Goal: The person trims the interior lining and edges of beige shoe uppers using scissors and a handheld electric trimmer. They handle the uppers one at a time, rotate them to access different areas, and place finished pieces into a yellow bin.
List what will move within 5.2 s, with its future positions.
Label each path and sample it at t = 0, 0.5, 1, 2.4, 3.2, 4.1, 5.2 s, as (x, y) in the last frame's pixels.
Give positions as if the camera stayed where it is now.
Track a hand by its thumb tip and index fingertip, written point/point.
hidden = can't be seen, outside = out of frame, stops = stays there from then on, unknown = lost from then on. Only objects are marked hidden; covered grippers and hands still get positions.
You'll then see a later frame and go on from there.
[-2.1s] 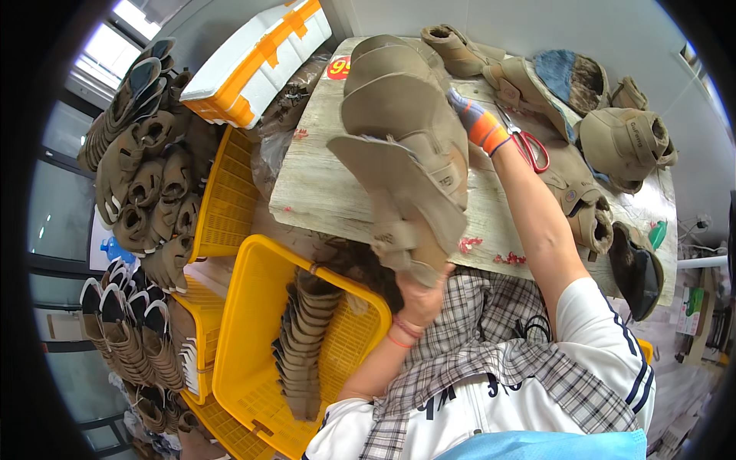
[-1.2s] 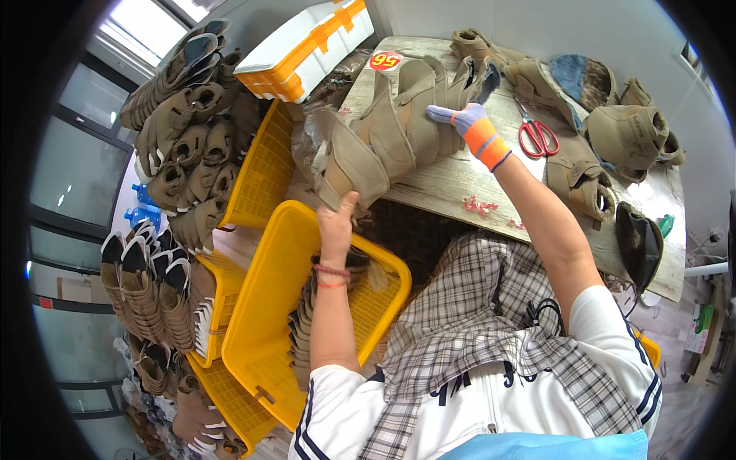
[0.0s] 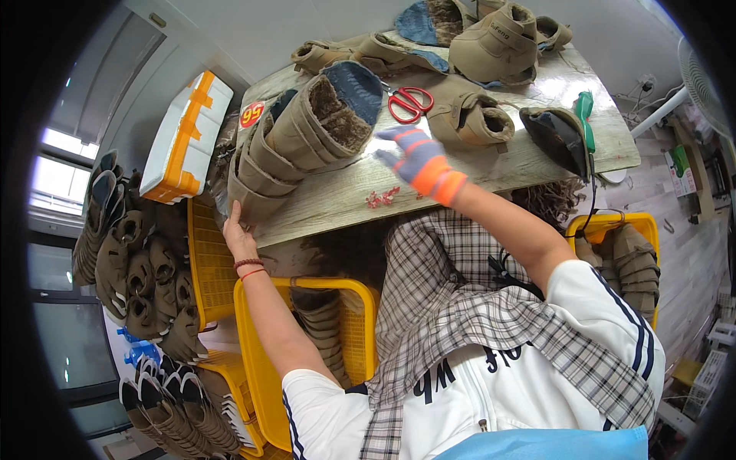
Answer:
nested stack of beige shoe uppers: (301, 136) (296, 152) stops
red-handled scissors: (403, 100) (403, 100) (403, 100) (442, 265) (504, 255) (498, 263) (607, 196)
beige fur-lined shoe upper: (466, 115) (465, 136) (424, 232) (430, 268) (447, 270) (448, 269) (466, 168)
left hand: (237, 202)/(237, 205) (406, 172)/(401, 155) (387, 257)/(391, 219) (423, 284)/(422, 261) (439, 286)/(443, 265) (438, 288)/(445, 265) (439, 197)/(474, 163)
right hand: (377, 153)/(381, 132) (457, 175)/(471, 163) (420, 176)/(422, 176) (458, 288)/(460, 254) (519, 261)/(517, 240) (513, 263)/(509, 244) (586, 200)/(601, 190)

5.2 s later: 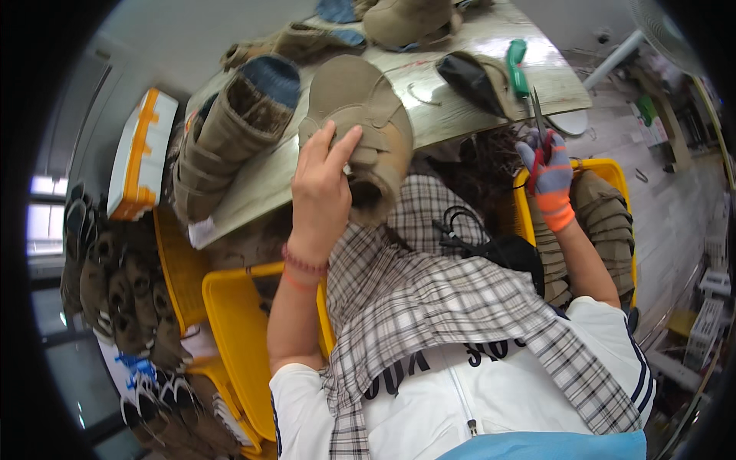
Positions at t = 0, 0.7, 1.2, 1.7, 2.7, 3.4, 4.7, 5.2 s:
red-handled scissors: (541, 140) (556, 86) (426, 189) (418, 187) (389, 208) (412, 251) (409, 245) (404, 233)
beige fur-lined shoe upper: (357, 136) (351, 109) stops
beige fur-lined shoe upper: (477, 83) (453, 93) (363, 234) (354, 249) (369, 251) (371, 252) (375, 259) (370, 250)
left hand: (333, 169)/(358, 129) (333, 204)/(340, 190) (287, 288)/(294, 271) (395, 295)/(393, 276) (348, 277)/(345, 245) (361, 273)/(364, 248) (357, 256)/(363, 263) (386, 291)/(349, 258)
right hand: (517, 148)/(535, 136) (524, 97)/(520, 84) (409, 231)/(405, 210) (401, 216)/(405, 205) (379, 232)/(378, 215) (415, 271)/(414, 255) (408, 271)/(403, 252) (414, 268)/(413, 226)

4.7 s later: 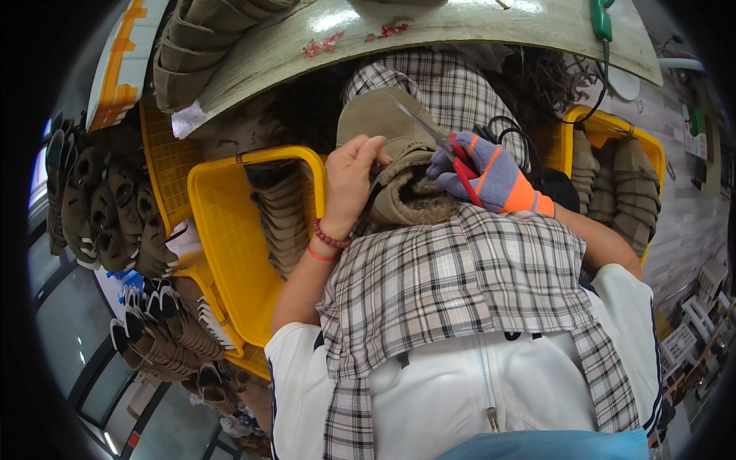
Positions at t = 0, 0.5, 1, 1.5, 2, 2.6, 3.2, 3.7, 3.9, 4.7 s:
red-handled scissors: (449, 147) (443, 131) (423, 127) (534, 65) (558, 15) outside outside (460, 107) (410, 109) (362, 142)
beige fur-lined shoe upper: (397, 155) (392, 142) (384, 128) outside outside outside outside outside stops
beige fur-lined shoe upper: outside outside outside outside outside outside outside (398, 178) (398, 177) (368, 176)
left hand: (378, 147)/(384, 158) (409, 199)/(367, 149) (378, 183)/(383, 123) (229, 12)/outside outside outside outside (372, 162)/(389, 130) (372, 171)/(377, 132) (376, 202)/(349, 194)
right hand: (442, 179)/(439, 154) (447, 177)/(456, 125) (437, 163)/(437, 118) (511, 77)/(510, 71) (540, 15)/(540, 19) outside (464, 53)/(474, 6) (433, 139)/(433, 103) (408, 152)/(415, 111) (402, 167)/(393, 130)

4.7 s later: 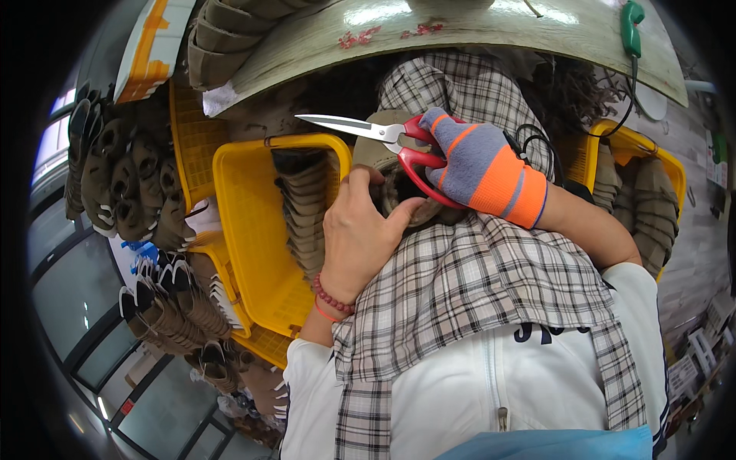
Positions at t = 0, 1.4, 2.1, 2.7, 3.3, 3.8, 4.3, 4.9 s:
red-handled scissors: (393, 136) (459, 160) (446, 161) (472, 99) outside outside outside (563, 6)
beige fur-lined shoe upper: (397, 170) (401, 167) (397, 169) (402, 158) outside outside outside outside
left hand: (403, 196)/(377, 186) (381, 200)/(377, 204) (383, 198)/(377, 202) (354, 198)/(346, 200) outside outside unknown
right hand: (431, 164)/(425, 127) (489, 173)/(502, 144) (466, 173)/(490, 145) (471, 140)/(477, 114) (467, 32)/outside outside outside (543, 5)/(545, 4)

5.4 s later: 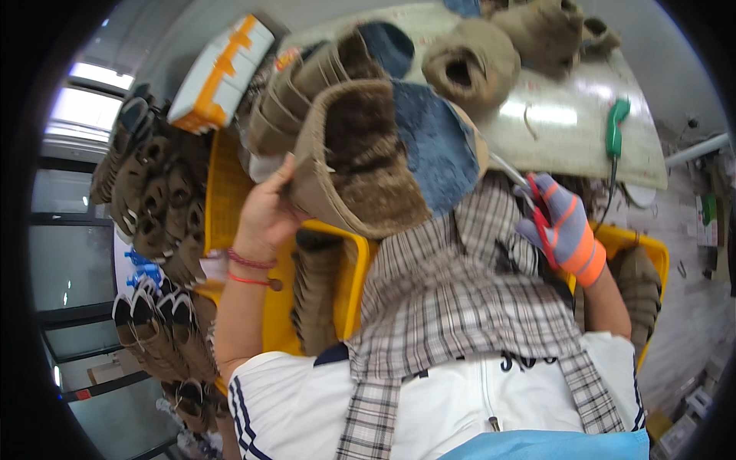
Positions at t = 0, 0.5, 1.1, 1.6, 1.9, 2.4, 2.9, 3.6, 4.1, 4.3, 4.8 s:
red-handled scissors: (531, 195) (446, 246) (436, 258) (427, 258) (434, 255) (427, 255) (441, 231) (447, 222) (533, 200) (551, 188) (570, 121)
beige fur-lined shoe upper: (385, 155) (415, 257) (413, 260) (412, 260) (413, 259) (413, 260) (419, 258) (422, 256) (379, 72) (506, 53) (508, 44)
left hand: (288, 158)/(311, 151) (355, 266)/(370, 260) (359, 269)/(369, 260) (361, 267)/(370, 257) (358, 266)/(371, 256) (362, 264)/(371, 254) (358, 251)/(371, 246) (358, 248)/(370, 243) (339, 140)/(347, 111) (437, 91)/(433, 87) (452, 95)/(445, 85)
right hand: (516, 223)/(526, 186) (464, 251)/(462, 234) (453, 259)/(453, 242) (444, 256)/(448, 240) (453, 256)/(455, 240) (445, 254)/(447, 238) (458, 233)/(459, 213) (460, 228)/(462, 207) (521, 213)/(537, 199) (534, 202)/(551, 190) (569, 130)/(580, 124)

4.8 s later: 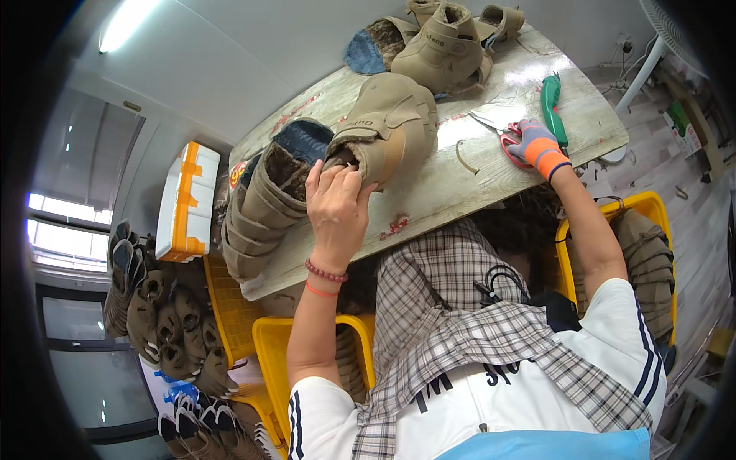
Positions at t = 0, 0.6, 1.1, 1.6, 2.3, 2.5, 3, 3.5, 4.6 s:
nested stack of beige shoe uppers: (267, 201) (267, 201) (267, 201) (267, 201) (265, 201) (271, 207) (273, 216) (255, 224) (255, 224)
beige fur-lined shoe upper: hidden hidden (440, 127) (448, 159) (408, 126) (376, 132) (362, 140) (364, 157) (364, 157)
beige fur-lined shoe upper: hidden hidden (415, 161) (412, 184) (359, 148) (332, 166) (322, 164) hidden hidden
beige fur-lined shoe upper: hidden hidden (388, 184) (383, 203) (331, 160) (307, 186) (301, 182) hidden hidden
beige fur-lined shoe upper: (382, 129) (358, 131) (356, 204) (359, 219) (305, 169) (293, 196) (289, 196) hidden hidden
beige fur-lined shoe upper: (377, 46) (377, 46) (377, 46) (377, 46) (377, 46) (377, 46) (377, 46) (377, 46) (396, 307)
left hand: (370, 184)/(359, 179) (337, 192)/(332, 176) (342, 232)/(346, 217) (332, 221)/(348, 209) (253, 160)/(241, 156) (244, 180)/(247, 172) (261, 186)/(262, 184) (330, 69)/(331, 55) (361, 344)/(361, 325)
right hand: (511, 143)/(521, 130) (412, 122)/(414, 132) (400, 164)/(416, 159) (393, 218)/(391, 191) (326, 162)/(343, 144) (314, 183)/(317, 165) (302, 175)/(309, 169) (513, 134)/(515, 127) (506, 135)/(518, 124)

